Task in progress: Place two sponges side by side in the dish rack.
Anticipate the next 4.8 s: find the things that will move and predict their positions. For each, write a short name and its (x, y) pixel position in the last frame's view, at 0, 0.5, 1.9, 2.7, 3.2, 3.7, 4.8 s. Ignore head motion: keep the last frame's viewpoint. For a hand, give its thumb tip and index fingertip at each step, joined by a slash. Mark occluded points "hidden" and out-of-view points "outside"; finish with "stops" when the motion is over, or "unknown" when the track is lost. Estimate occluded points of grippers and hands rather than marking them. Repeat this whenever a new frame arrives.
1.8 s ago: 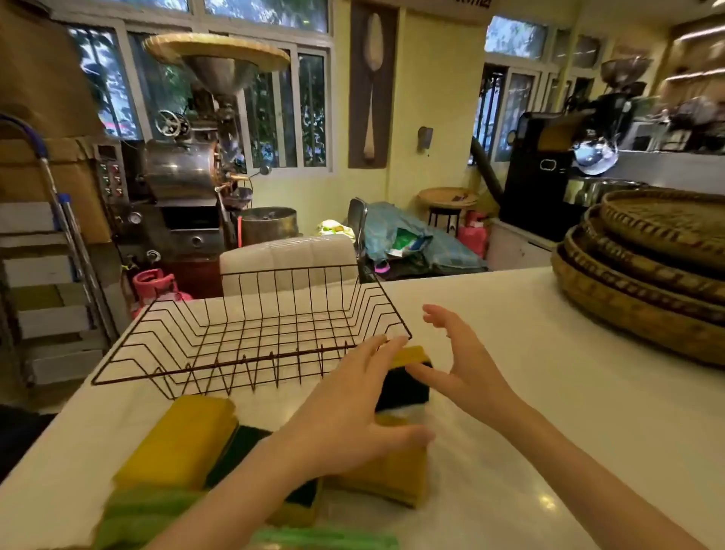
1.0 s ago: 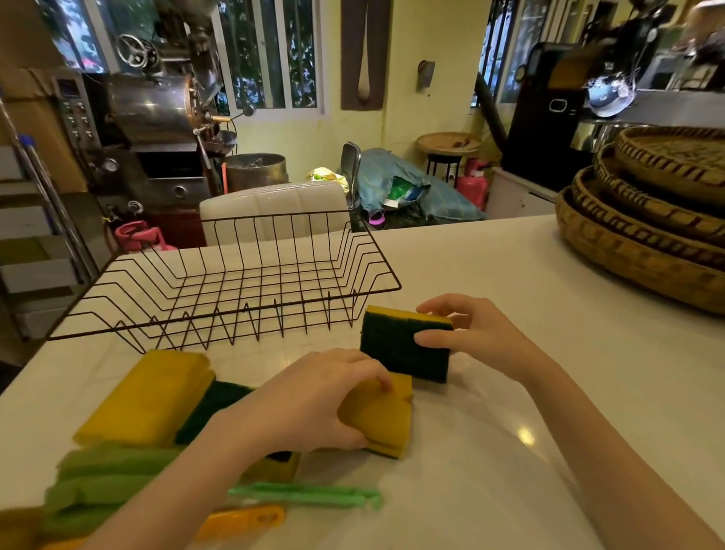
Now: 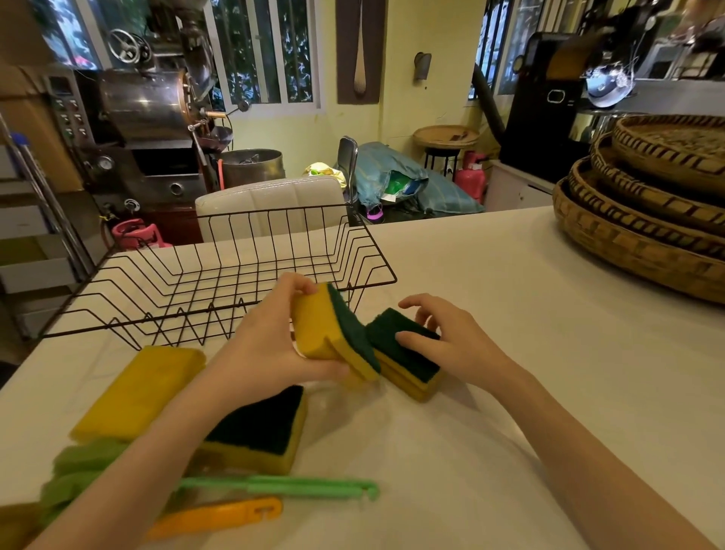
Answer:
yellow and green sponge: (406, 353) (415, 358) (419, 356) (431, 348) (300, 226) (221, 217) (215, 263)
yellow and green sponge: (335, 332) (323, 334) (360, 355) (365, 353) (238, 238) (180, 252) (180, 274)
left hand: (358, 379)/(330, 291) (369, 346)/(301, 308) (358, 391)/(335, 358) (379, 384)/(380, 330) (255, 265)/(259, 220) (185, 276)/(188, 241) (185, 287)/(196, 265)
right hand: (392, 327)/(393, 299) (408, 324)/(410, 301) (402, 400)/(390, 326) (419, 382)/(400, 317) (300, 258)/(284, 204) (229, 250)/(219, 198) (211, 284)/(207, 250)

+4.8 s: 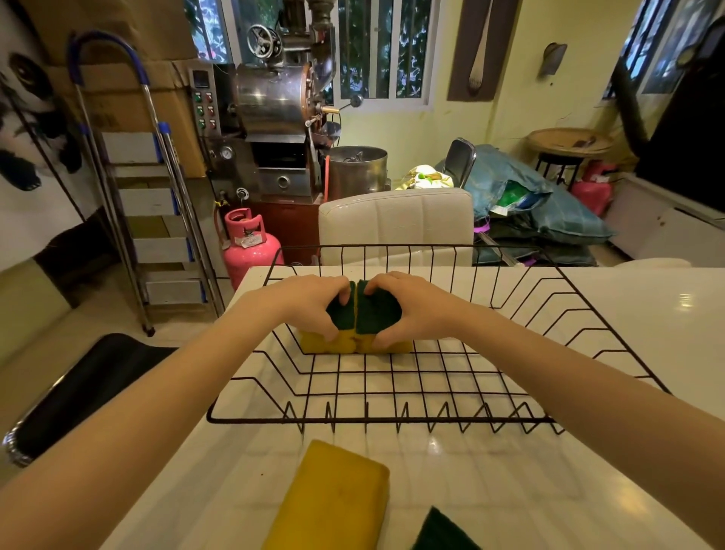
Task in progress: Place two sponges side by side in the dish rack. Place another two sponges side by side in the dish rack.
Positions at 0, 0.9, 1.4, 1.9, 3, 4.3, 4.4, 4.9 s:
yellow and green sponge: (381, 316) (397, 339) stops
yellow and green sponge: (331, 501) (331, 501) (354, 534) (350, 508) (402, 524) (418, 548) outside (497, 364)
yellow and green sponge: (444, 534) (444, 534) (449, 532) (465, 497) (517, 498) (528, 542) outside (605, 352)
left hand: (337, 336)/(347, 307) (410, 482)/(415, 373) outside/(399, 478) outside/(365, 449) (435, 510)/(402, 425) outside/(451, 516) outside/(464, 531) (521, 411)/(526, 321)
right hand: (369, 339)/(361, 290) (409, 498)/(391, 386) outside/(432, 495) outside/(449, 451) outside/(497, 459) outside/(496, 531) outside/(516, 539) (648, 432)/(605, 320)

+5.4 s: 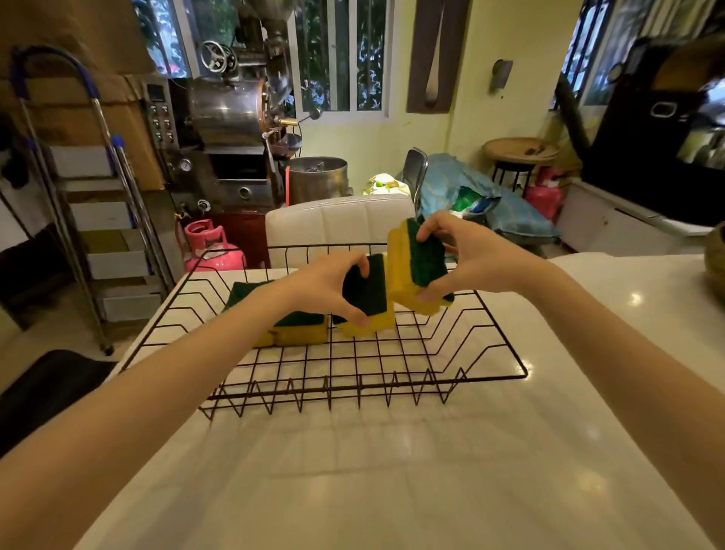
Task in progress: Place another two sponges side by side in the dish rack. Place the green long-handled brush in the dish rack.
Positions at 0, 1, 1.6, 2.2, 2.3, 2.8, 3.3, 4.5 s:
yellow and green sponge: (366, 295) (356, 311) (356, 310) (351, 306) stops
yellow and green sponge: (418, 265) (404, 309) stops
green long-handled sponge brush: outside outside outside outside outside outside outside (313, 328)
left hand: (372, 321)/(371, 276) (364, 324)/(367, 289) (366, 325)/(368, 291) (361, 319)/(365, 252) (353, 325)/(359, 241) outside/(266, 446) outside (268, 353)/(281, 303)
right hand: (420, 298)/(414, 240) (401, 328)/(383, 282) (397, 327)/(381, 283) (363, 319)/(351, 239) (345, 314)/(338, 229) outside/(254, 469) outside (357, 337)/(337, 313)

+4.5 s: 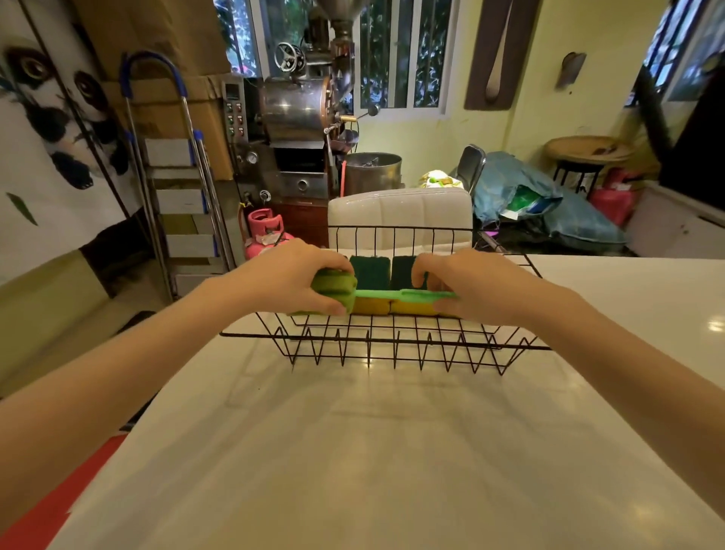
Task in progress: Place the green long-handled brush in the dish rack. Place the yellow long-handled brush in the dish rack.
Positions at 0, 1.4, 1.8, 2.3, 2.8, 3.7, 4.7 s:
green long-handled sponge brush: (385, 295) (377, 322) (384, 328) stops
yellow long-handled sponge brush: outside outside outside outside outside (388, 309) (452, 227)
left hand: (351, 308)/(361, 270) (346, 328)/(352, 293) (316, 315)/(325, 257) outside/(223, 430) outside (377, 320)/(380, 281) (403, 266)/(413, 242)
right hand: (428, 303)/(409, 281) (413, 327)/(405, 315) (362, 320)/(343, 275) outside/(173, 481) outside (416, 305)/(401, 296) (429, 239)/(418, 231)

